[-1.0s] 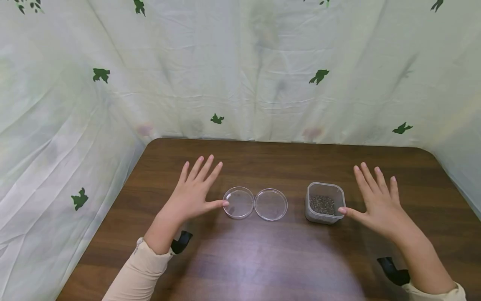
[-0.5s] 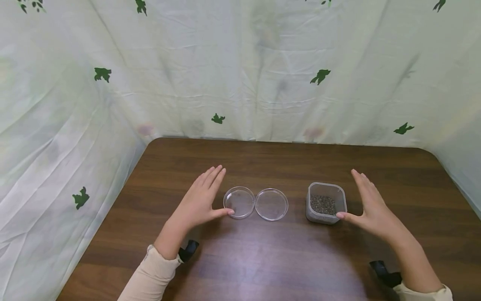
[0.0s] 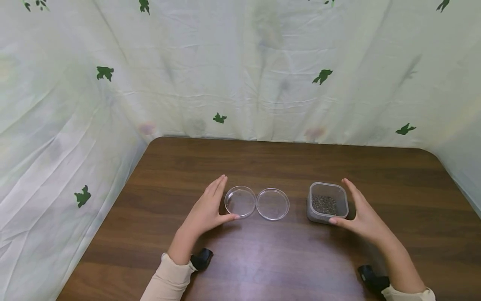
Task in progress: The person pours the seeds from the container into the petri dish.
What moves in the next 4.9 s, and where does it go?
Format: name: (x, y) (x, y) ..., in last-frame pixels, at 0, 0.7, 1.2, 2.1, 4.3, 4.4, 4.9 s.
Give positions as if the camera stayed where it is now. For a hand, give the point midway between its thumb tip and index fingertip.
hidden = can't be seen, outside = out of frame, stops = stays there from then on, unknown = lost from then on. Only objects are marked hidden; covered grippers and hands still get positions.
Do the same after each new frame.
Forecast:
square clear plastic seed container: (328, 203) (328, 203) (328, 203) (318, 194) (258, 186) stops
right hand: (329, 198) (328, 200) (329, 200) (318, 192) (252, 186) (252, 187) (248, 188)

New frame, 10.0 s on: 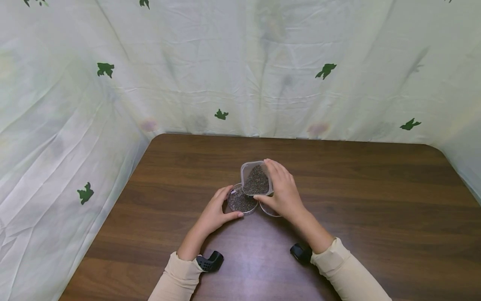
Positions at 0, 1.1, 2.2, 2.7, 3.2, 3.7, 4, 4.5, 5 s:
square clear plastic seed container: (258, 179) (282, 169) (321, 170) (332, 172) stops
right hand: (253, 179) (281, 170) (320, 167) (332, 170) (335, 171) (340, 169) (339, 167) (318, 172) (295, 184)

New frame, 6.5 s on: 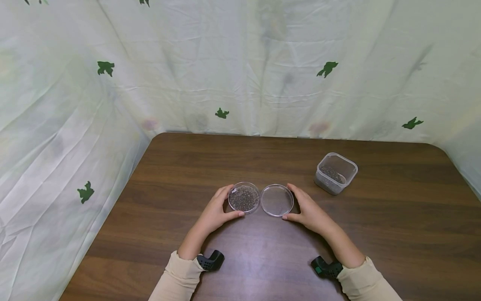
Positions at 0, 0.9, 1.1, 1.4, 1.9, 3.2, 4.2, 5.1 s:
clear round petri dish lid: (277, 200) (277, 199) (277, 198) (275, 197) (272, 195) (261, 192) (256, 192) (246, 193)
right hand: (278, 200) (277, 197) (278, 196) (276, 194) (271, 192) (254, 189) (249, 191) (244, 195)

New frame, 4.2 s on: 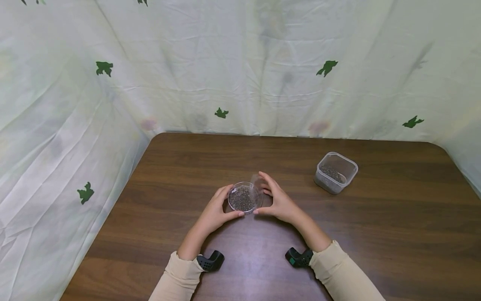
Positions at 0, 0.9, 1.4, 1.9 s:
clear round petri dish lid: (256, 191) (246, 193) (245, 195) (243, 197)

